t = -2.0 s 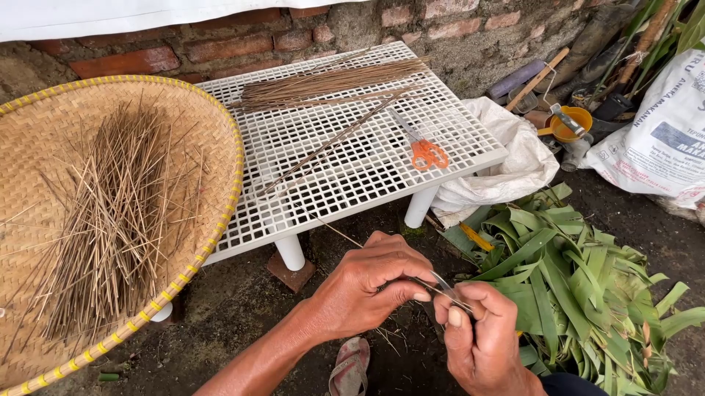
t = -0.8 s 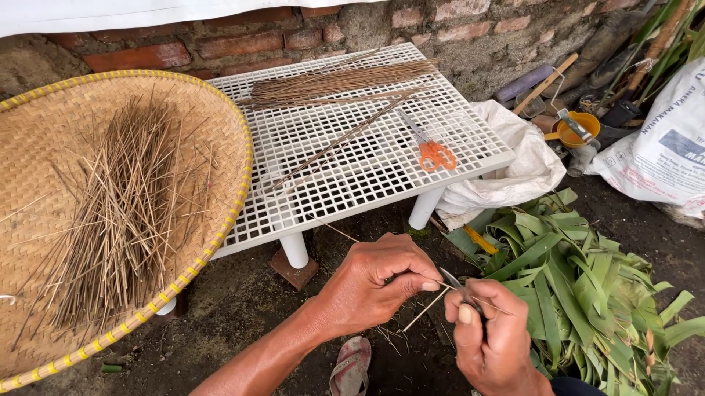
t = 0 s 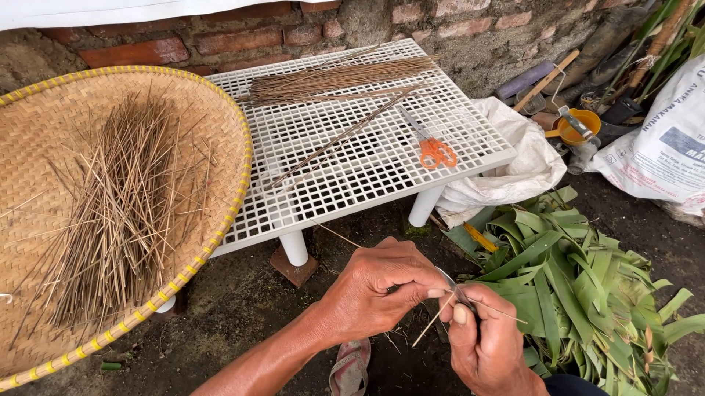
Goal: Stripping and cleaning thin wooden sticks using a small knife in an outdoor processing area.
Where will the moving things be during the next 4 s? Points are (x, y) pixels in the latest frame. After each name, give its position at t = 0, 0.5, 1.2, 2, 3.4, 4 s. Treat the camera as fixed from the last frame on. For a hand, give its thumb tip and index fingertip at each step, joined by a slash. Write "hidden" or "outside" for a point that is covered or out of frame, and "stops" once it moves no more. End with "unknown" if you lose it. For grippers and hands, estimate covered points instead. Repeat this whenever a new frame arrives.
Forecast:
small black-handled knife: (462, 295) (458, 300) (456, 302) (458, 297) (442, 297) (442, 297)
thin wooden stick: (447, 291) (448, 294) (450, 297) (444, 292) (474, 309) (486, 312)
left hand: (434, 292)/(444, 297) (427, 290)/(442, 301) (437, 293)/(441, 310) (424, 291)/(427, 287) (420, 291)/(424, 291) (417, 288)/(421, 289)
right hand: (453, 304)/(442, 306) (452, 309)/(440, 307) (447, 312)/(443, 318) (456, 314)/(474, 292) (437, 305)/(431, 302) (432, 304)/(437, 291)

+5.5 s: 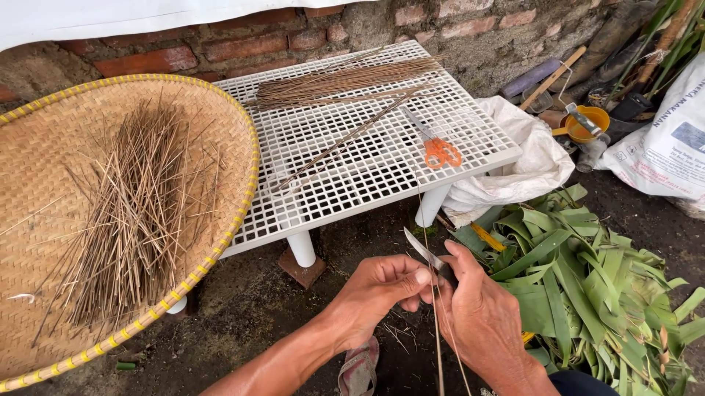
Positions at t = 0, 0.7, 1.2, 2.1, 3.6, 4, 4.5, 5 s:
small black-handled knife: (434, 261) (463, 236) (501, 245) (533, 274) (500, 253) (479, 261) (471, 265) (464, 266)
thin wooden stick: hidden hidden hidden (331, 143) (423, 243) (442, 249) (418, 226) (436, 245)
left hand: (428, 277)/(432, 286) (445, 336)/(444, 340) (192, 206)/(207, 195) (319, 164)/(307, 158) (434, 228)/(435, 216) (445, 230)/(443, 223) (390, 169)/(402, 167) (443, 227)/(452, 217)
right hand: (442, 285)/(456, 244) (468, 235)/(486, 211) (498, 261)/(516, 226) (530, 284)/(539, 254) (482, 261)/(468, 251) (449, 274)/(442, 263) (445, 280)/(440, 281) (441, 280)/(438, 281)

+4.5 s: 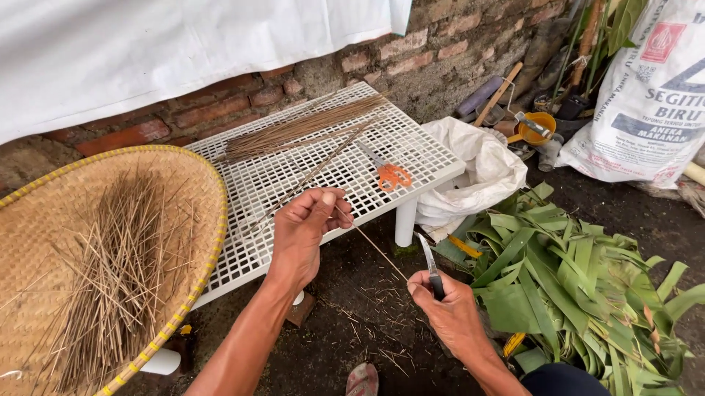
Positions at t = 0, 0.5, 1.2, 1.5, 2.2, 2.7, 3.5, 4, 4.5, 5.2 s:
small black-handled knife: (433, 272) (429, 274) (431, 292) (422, 286) (355, 277) (379, 278) (410, 257) (435, 248) (416, 269) (436, 259)
thin wooden stick: (372, 244) (390, 259) (363, 249) (357, 245) (281, 250) (300, 233) (300, 245) (365, 237) (326, 272) (339, 266)
left hand: (332, 197)/(342, 194) (379, 241)/(385, 230) (305, 173)/(318, 167) (293, 165)/(305, 159) (186, 178)/(201, 172) (226, 171)/(237, 154) (298, 209)/(303, 198) (357, 251)/(368, 245) (374, 275)/(379, 272) (390, 267)/(394, 266)
right hand: (411, 290)/(408, 292) (410, 292)/(408, 293) (411, 310)/(406, 311) (403, 303)/(398, 304) (340, 294)/(337, 299) (360, 294)/(354, 290) (395, 273)/(403, 273) (407, 259)/(399, 247) (399, 278)/(397, 270) (417, 269)/(421, 243)

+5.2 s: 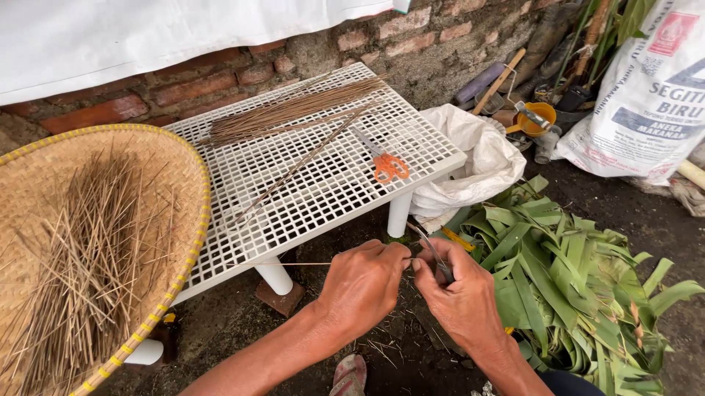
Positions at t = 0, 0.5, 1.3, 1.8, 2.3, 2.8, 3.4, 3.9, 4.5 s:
small black-handled knife: (438, 261) (444, 265) (452, 256) (457, 244) (439, 248) (416, 275) (412, 277) (417, 281) (415, 282)
thin wooden stick: (336, 264) (343, 265) (365, 262) (324, 236) (367, 255) (356, 260) (361, 262) stops
left hand: (390, 267)/(395, 267) (399, 279)/(405, 285) (401, 273)/(400, 273) (335, 240)/(337, 240) (378, 261)/(377, 262) (392, 275)/(391, 277) (396, 279)/(398, 285) stops
right hand: (418, 270)/(424, 243) (420, 278)/(411, 288) (428, 264)/(422, 270) (436, 254)/(435, 258) (442, 260)/(429, 250) (419, 293)/(414, 274) (418, 300)/(416, 277) stops

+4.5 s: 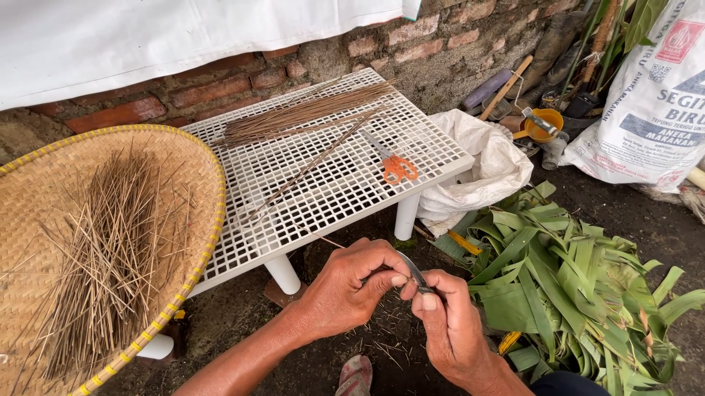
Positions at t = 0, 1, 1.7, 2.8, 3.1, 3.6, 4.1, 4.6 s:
left hand: (405, 279)/(404, 286) (406, 281)/(405, 291) (410, 283)/(409, 293) (406, 286)/(411, 297) (408, 285)/(410, 296) (405, 287)/(409, 299) (402, 286)/(403, 297) (397, 283)/(402, 295)
right hand: (423, 301)/(422, 280) (422, 305)/(424, 283) (418, 304)/(409, 304) (427, 310)/(427, 287) (428, 311)/(430, 287) (421, 307)/(415, 305) stops

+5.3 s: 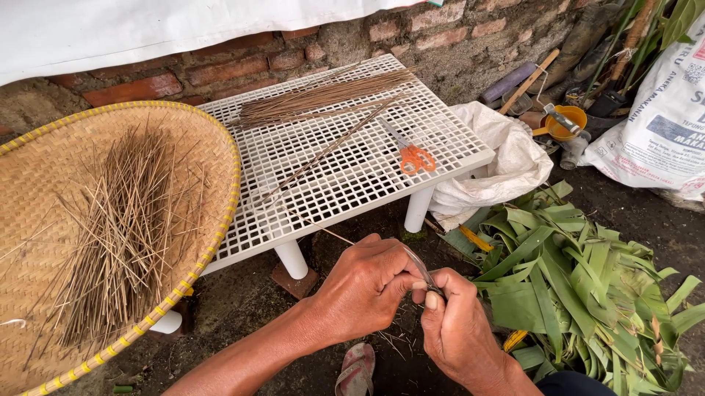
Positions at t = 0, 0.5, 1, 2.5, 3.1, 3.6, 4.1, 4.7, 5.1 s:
thin wooden stick: (372, 254) (374, 258) (375, 263) (398, 276) (396, 267) (400, 276) (404, 267) (409, 281) (412, 272)
left hand: (422, 281)/(414, 291) (425, 275)/(426, 281) (415, 278)/(421, 288) (403, 286)/(411, 291) (401, 277)/(407, 276) (401, 280)/(406, 284) (403, 275)/(414, 259) (403, 284)/(412, 287) (400, 276)/(410, 266)
right hand: (427, 296)/(425, 292) (433, 293)/(444, 271) (428, 294)/(436, 268) (422, 299)/(418, 287) (425, 293)/(424, 283) (419, 298)/(426, 274) (426, 292)/(425, 278) (422, 299)/(418, 289) (430, 293)/(420, 299)

